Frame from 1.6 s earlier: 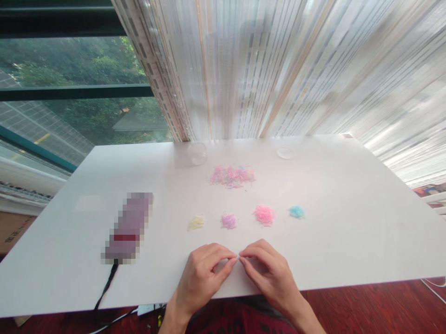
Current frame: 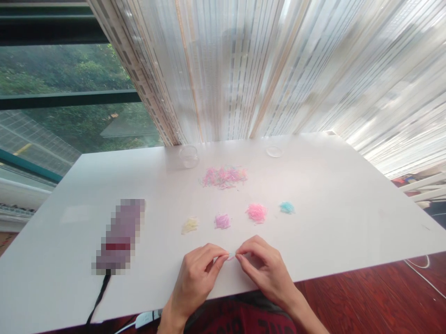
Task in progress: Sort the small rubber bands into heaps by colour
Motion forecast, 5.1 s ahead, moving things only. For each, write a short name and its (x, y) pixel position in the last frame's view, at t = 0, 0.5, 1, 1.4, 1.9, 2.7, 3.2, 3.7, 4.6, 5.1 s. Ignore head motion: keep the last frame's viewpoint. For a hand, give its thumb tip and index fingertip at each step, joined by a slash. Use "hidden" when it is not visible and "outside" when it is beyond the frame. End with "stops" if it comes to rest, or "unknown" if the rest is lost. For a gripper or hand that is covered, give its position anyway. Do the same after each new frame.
small blue rubber band: (234, 254) (273, 228) (293, 206) (293, 207) hidden hidden hidden hidden hidden hidden
left hand: (225, 257)/(228, 261) (222, 255)/(228, 250) (220, 254)/(228, 252) (221, 255)/(227, 253) (220, 254)/(227, 253) (220, 253)/(224, 257) (221, 255)/(223, 254) (222, 251)/(224, 255) stops
right hand: (240, 254)/(236, 259) (275, 229)/(272, 230) (297, 205)/(294, 208) (295, 205)/(294, 208) (302, 206)/(299, 208) (243, 259)/(241, 262) (240, 248)/(233, 248) (238, 252)/(232, 250) (236, 259)/(233, 251) (241, 247)/(235, 247)

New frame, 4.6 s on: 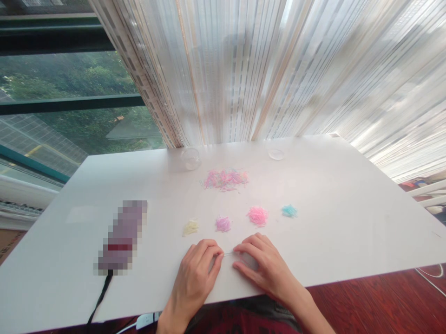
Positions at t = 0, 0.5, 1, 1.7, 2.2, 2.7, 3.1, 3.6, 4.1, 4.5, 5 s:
small blue rubber band: (228, 253) (232, 252) (233, 253) (234, 253) (234, 253) (234, 251) (235, 253) (234, 254) (235, 255) (236, 254) (274, 233)
left hand: (219, 252)/(222, 257) (222, 253)/(225, 257) (228, 254)/(230, 259) (230, 256)/(232, 256) (230, 256)/(230, 259) (228, 254)/(229, 256) (229, 255)/(229, 258) (231, 256)/(231, 261) (229, 255)/(229, 260) (228, 255)/(229, 262) (227, 255)/(229, 251)
right hand: (236, 263)/(234, 254) (241, 250)/(236, 251) (240, 255)/(235, 255) (241, 253)/(235, 255) (241, 252)/(236, 255) (242, 252)/(235, 254) (242, 252)/(237, 258) (240, 254)/(235, 258) (242, 253)/(239, 259) (243, 254)/(239, 260) (276, 235)/(274, 237)

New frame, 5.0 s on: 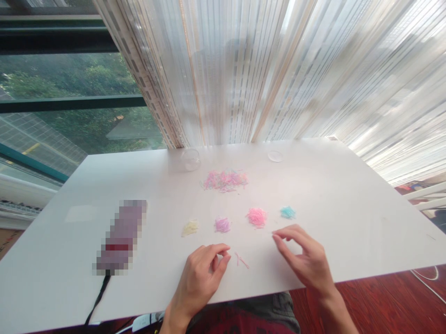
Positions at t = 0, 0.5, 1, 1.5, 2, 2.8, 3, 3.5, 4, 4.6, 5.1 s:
small blue rubber band: (272, 234) (295, 213) hidden hidden hidden hidden hidden hidden hidden hidden hidden
left hand: (226, 256)/(228, 251) (226, 254)/(230, 255) (226, 253)/(229, 258) (232, 257)/(238, 253) (231, 257)/(233, 263) (231, 255)/(235, 250) (230, 254)/(234, 256) stops
right hand: (275, 236)/(273, 238) (299, 213)/(298, 215) (304, 217)/(299, 219) (247, 264)/(245, 265) (246, 253)/(242, 258) (247, 253)/(242, 257) (246, 251)/(243, 256) (244, 254)/(239, 257) stops

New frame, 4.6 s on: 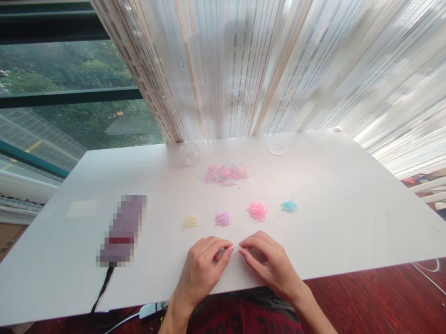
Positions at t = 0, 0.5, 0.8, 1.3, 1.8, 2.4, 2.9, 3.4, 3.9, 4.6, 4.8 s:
small pink rubber band: (236, 248) (236, 247) (236, 247) (237, 248) (236, 247) (236, 248) (237, 249) (244, 245) (264, 210) hidden hidden
right hand: (243, 249)/(240, 249) (243, 248)/(240, 251) (243, 248)/(240, 252) (243, 247)/(241, 252) (243, 249)/(239, 248) (243, 249)/(236, 251) (244, 248)/(240, 250) (251, 244)/(246, 247) (266, 210)/(265, 212) (242, 249)/(237, 244) (241, 248)/(235, 249)

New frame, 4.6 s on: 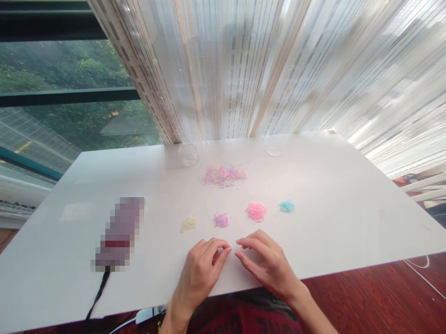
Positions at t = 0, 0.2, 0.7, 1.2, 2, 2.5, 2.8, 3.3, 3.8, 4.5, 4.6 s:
small pink rubber band: (232, 249) (234, 248) (234, 246) (233, 247) (234, 247) (234, 247) (235, 246) (266, 214) (269, 211) (264, 210) (264, 210)
right hand: (242, 250)/(236, 245) (240, 249)/(235, 251) (243, 248)/(237, 251) (242, 248)/(236, 251) (243, 247)/(237, 250) (243, 248)/(238, 250) (244, 246)/(241, 250) (269, 213)/(268, 216) (273, 215)/(269, 214) (271, 217)/(263, 209) (272, 217)/(264, 210)

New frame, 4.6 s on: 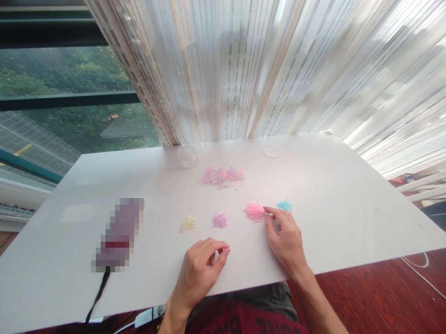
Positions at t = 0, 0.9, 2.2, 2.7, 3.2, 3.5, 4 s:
small bunch of mixed-colour rubber bands: hidden hidden (217, 163) (219, 166) (230, 179) (235, 221) (222, 245)
left hand: (225, 249)/(228, 253) (221, 179)/(225, 170) (217, 160)/(219, 161) (218, 164)/(220, 165) (230, 181)/(230, 181) (233, 221)/(233, 221) (219, 241)/(218, 243)
right hand: (269, 217)/(262, 210) (263, 226)/(259, 232) (261, 226)/(259, 232) (261, 226)/(258, 233) (260, 227)/(257, 230) (245, 238)/(246, 225) (226, 249)/(226, 251)

